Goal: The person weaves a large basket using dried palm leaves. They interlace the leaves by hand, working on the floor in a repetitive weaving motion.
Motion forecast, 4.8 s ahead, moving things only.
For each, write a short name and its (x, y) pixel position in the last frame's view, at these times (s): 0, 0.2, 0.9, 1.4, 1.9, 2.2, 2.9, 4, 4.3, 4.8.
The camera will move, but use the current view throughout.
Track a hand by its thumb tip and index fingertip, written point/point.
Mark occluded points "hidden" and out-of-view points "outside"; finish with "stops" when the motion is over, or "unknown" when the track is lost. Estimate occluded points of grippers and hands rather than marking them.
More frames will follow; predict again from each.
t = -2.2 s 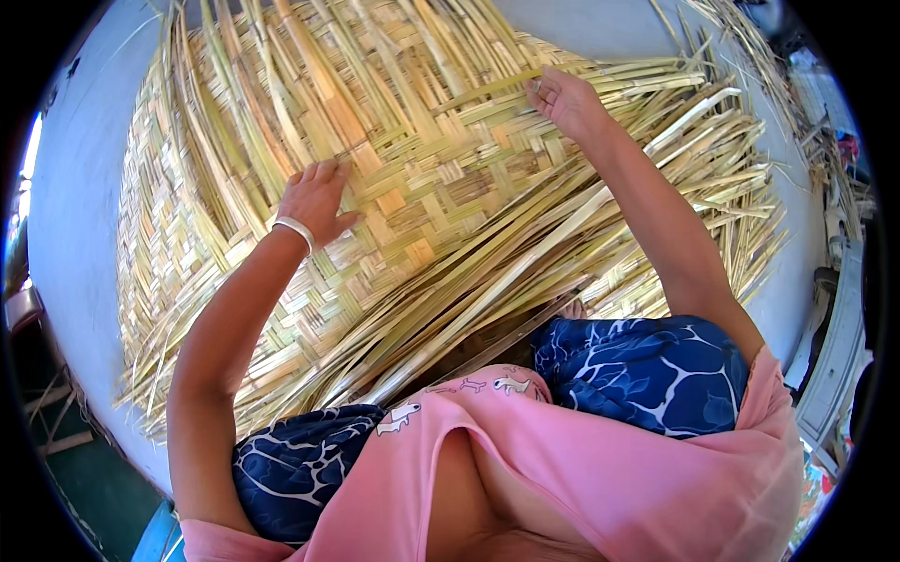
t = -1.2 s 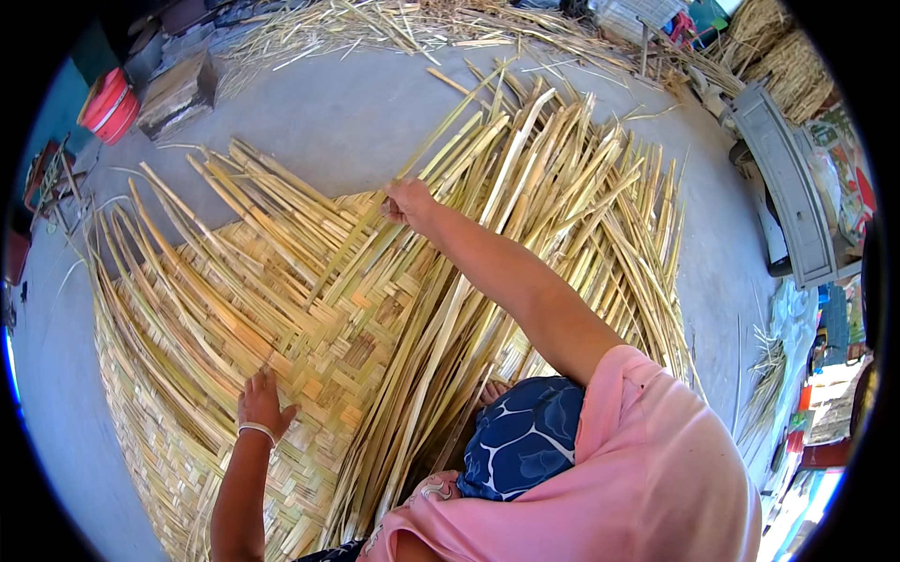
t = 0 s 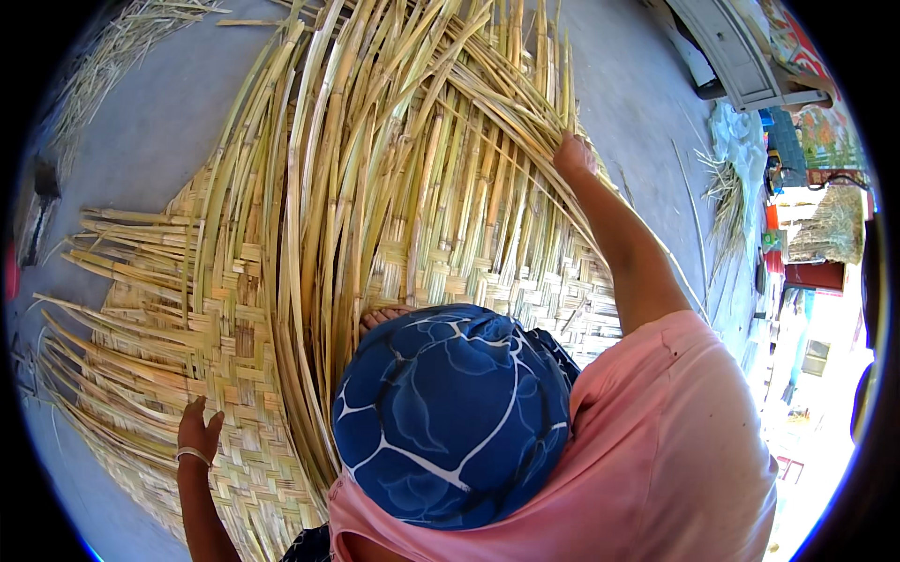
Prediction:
long tan palm leaf strip: (579, 152) (579, 161) (649, 129) hidden hidden hidden outside (138, 482) (157, 425) (153, 435)
left hand: (219, 418)/(202, 398) (246, 428)/(230, 408) (257, 422)/(245, 420) (228, 398)/(218, 388) (175, 426)/(150, 381) (109, 504)/(113, 468) outside (191, 452)/(191, 440) (200, 435)/(202, 429) (208, 428)/(208, 422)
right hand: (561, 148)/(563, 139) (562, 153)/(564, 147) (668, 141)/(667, 137) unknown

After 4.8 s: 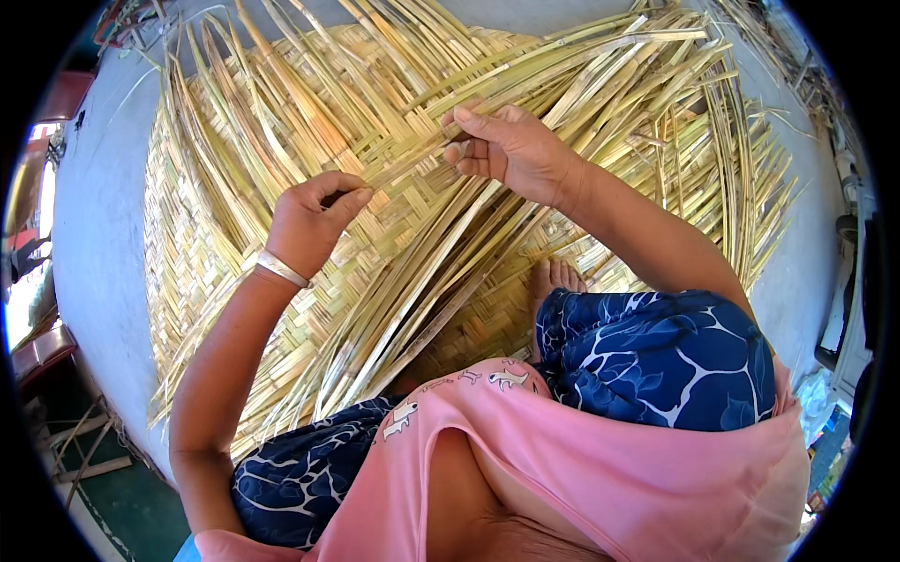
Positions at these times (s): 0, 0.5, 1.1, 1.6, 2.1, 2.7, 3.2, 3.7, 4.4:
long tan palm leaf strip: (499, 110) (501, 98) (499, 89) (484, 119) (482, 125) (486, 139) (473, 147) (474, 150) (473, 134)
left hand: (362, 196)/(360, 193) (386, 187)/(379, 167) (395, 174)/(381, 170) (417, 175)/(384, 177) (441, 173)/(402, 179) (387, 238)/(345, 244) (357, 264)/(322, 269) (315, 279)/(291, 285) (397, 194)/(372, 199)
right hand: (465, 107)/(448, 124) (441, 120)/(434, 136) (449, 119)/(438, 127) (452, 126)/(450, 138) (477, 110)/(476, 125) (532, 82)/(535, 91) (548, 69)/(548, 74) (601, 55)/(606, 56) (437, 138)/(414, 143)

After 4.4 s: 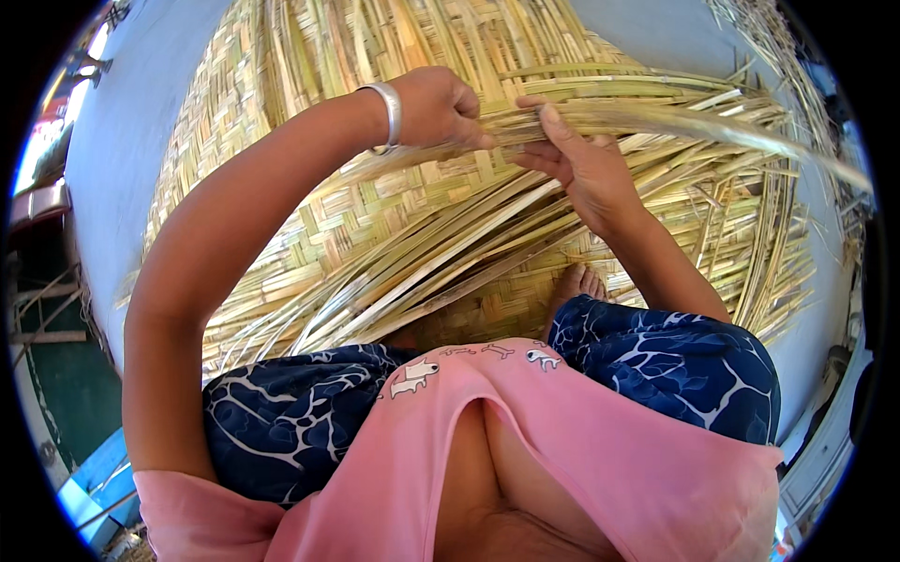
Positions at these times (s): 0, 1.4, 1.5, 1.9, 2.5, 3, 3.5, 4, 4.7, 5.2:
long tan palm leaf strip: (584, 121) (558, 73) (544, 57) (492, 35) (449, 38) (293, 19) (262, 102) (264, 87) (256, 85) (264, 68)
left hand: (487, 144)/(457, 140) (329, 119)/(320, 116) (310, 111)/(302, 110) (266, 118)/(263, 122) (297, 157)/(305, 150) (350, 195)/(361, 174) (276, 119)/(275, 118) (279, 112)/(281, 104) (271, 102)/(281, 102) (280, 114)/(281, 101)
right hand: (555, 108)/(524, 104) (726, 89)/(702, 73) (731, 84)/(708, 67) (715, 60)/(689, 49) (675, 7)/(665, 9) outside (323, 62)/(329, 64) (331, 62)/(337, 68) (311, 59)/(319, 53) (302, 71)/(321, 62)

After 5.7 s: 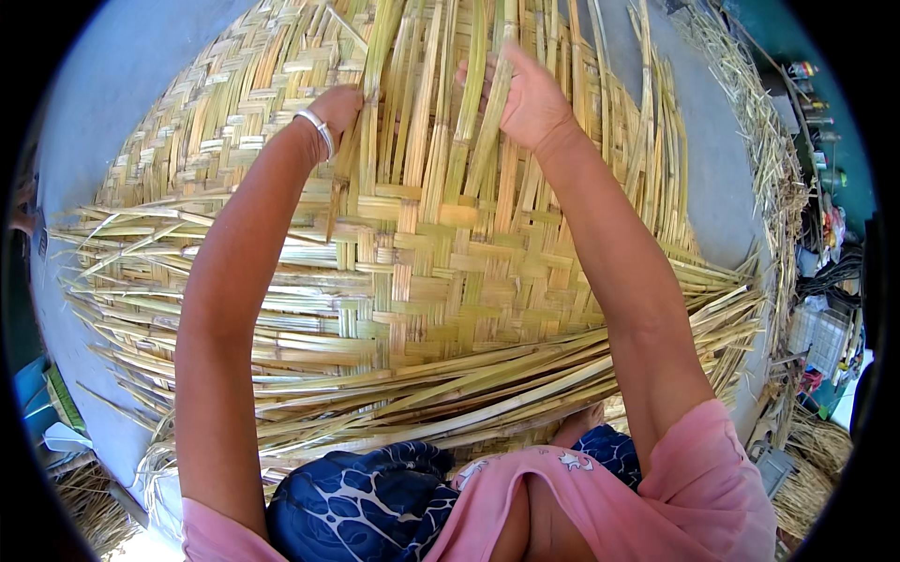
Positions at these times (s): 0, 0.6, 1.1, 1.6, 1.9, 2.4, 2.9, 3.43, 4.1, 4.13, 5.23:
long tan palm leaf strip: (366, 53) outside (551, 63) (624, 93) (641, 163) (675, 221) (664, 235) (604, 183) (571, 171) (576, 175) (550, 173)
left hand: (381, 93)/(385, 96) (418, 120)/(441, 112) (374, 103)/(381, 103) (361, 126)/(350, 136) (355, 130)/(343, 133) (354, 131)/(338, 133) (353, 131)/(337, 132) (293, 130)/(280, 130) (287, 133)/(278, 131) (284, 133)/(273, 134) (363, 136)/(337, 136)
right hand: (512, 49)/(480, 54) (469, 13)/(445, 22) (547, 45)/(543, 46) (647, 74)/(637, 77) (672, 155)/(667, 153) (733, 213)/(721, 208) (750, 259)/(750, 240) (675, 201)/(664, 190) (583, 168)/(573, 163) (579, 166)/(569, 161) (574, 171)/(563, 166)

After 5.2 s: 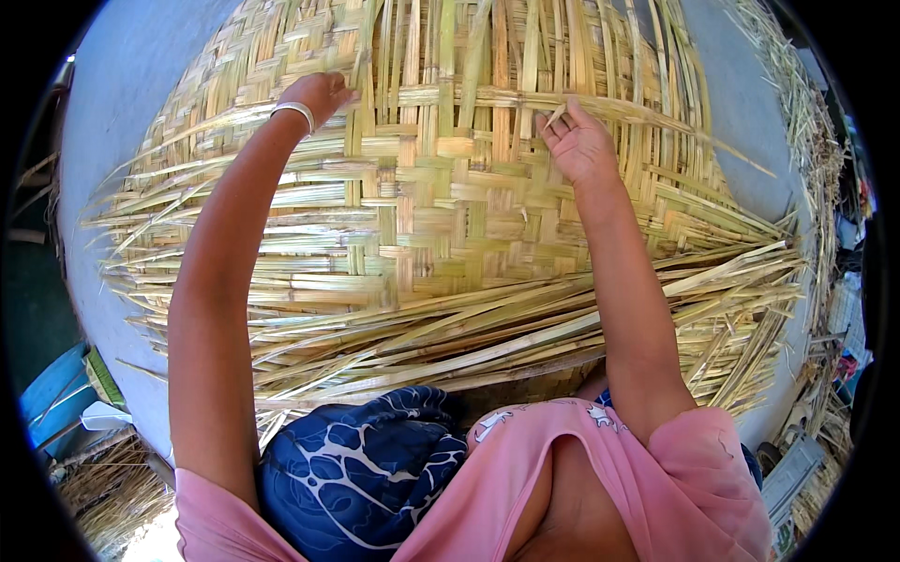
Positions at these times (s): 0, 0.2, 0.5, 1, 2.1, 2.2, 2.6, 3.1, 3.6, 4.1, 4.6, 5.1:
long tan palm leaf strip: (548, 103) (550, 128) (558, 125) (580, 132) (500, 0) (504, 4) (507, 9) (585, 47) (640, 136) (669, 163) (682, 155) (677, 155)
left hand: (358, 89)/(335, 94) (356, 113)/(334, 118) (371, 122)/(370, 85) (402, 144)/(409, 106) (515, 94)/(484, 104) (515, 93)/(487, 104) (511, 99)/(495, 86) (510, 119)/(506, 113) (502, 120)/(501, 107) (494, 136)/(501, 121) (491, 152)/(502, 121) (491, 147)/(500, 117)
right hand: (572, 98)/(563, 96) (574, 130)/(569, 130) (566, 123)/(564, 124) (564, 124)/(558, 125) (525, 40)/(543, 48) (518, 42)/(541, 47) (543, 22)/(534, 30) (630, 26)/(597, 27) (639, 103)/(639, 109) (653, 138)/(648, 139) (634, 136)/(633, 145) (636, 135)/(635, 143)

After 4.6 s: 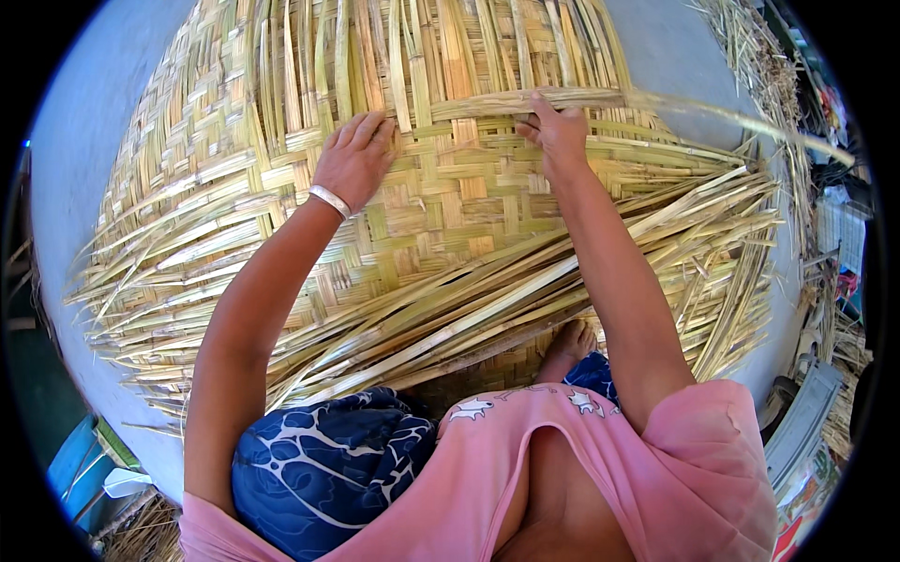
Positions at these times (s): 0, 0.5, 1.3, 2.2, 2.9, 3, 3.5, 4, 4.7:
long tan palm leaf strip: (591, 98) (584, 100) (590, 76) (568, 92) (573, 108) (594, 108) (518, 34) (451, 15) outside
left hand: (387, 152)/(390, 118) (386, 147)/(388, 115) (386, 149)/(384, 121) (381, 114)/(375, 112) (422, 103)/(421, 91) (455, 104)/(460, 78) (482, 96)/(459, 98) (463, 89)/(445, 100) (465, 99)/(448, 74)
right hand: (533, 94)/(537, 103) (534, 92)/(538, 101) (483, 90)/(481, 99) (481, 90)/(476, 99) (534, 97)/(526, 102) (567, 93)/(556, 100) (528, 21)/(515, 46) (488, 42)/(495, 55) (497, 24)/(494, 32)

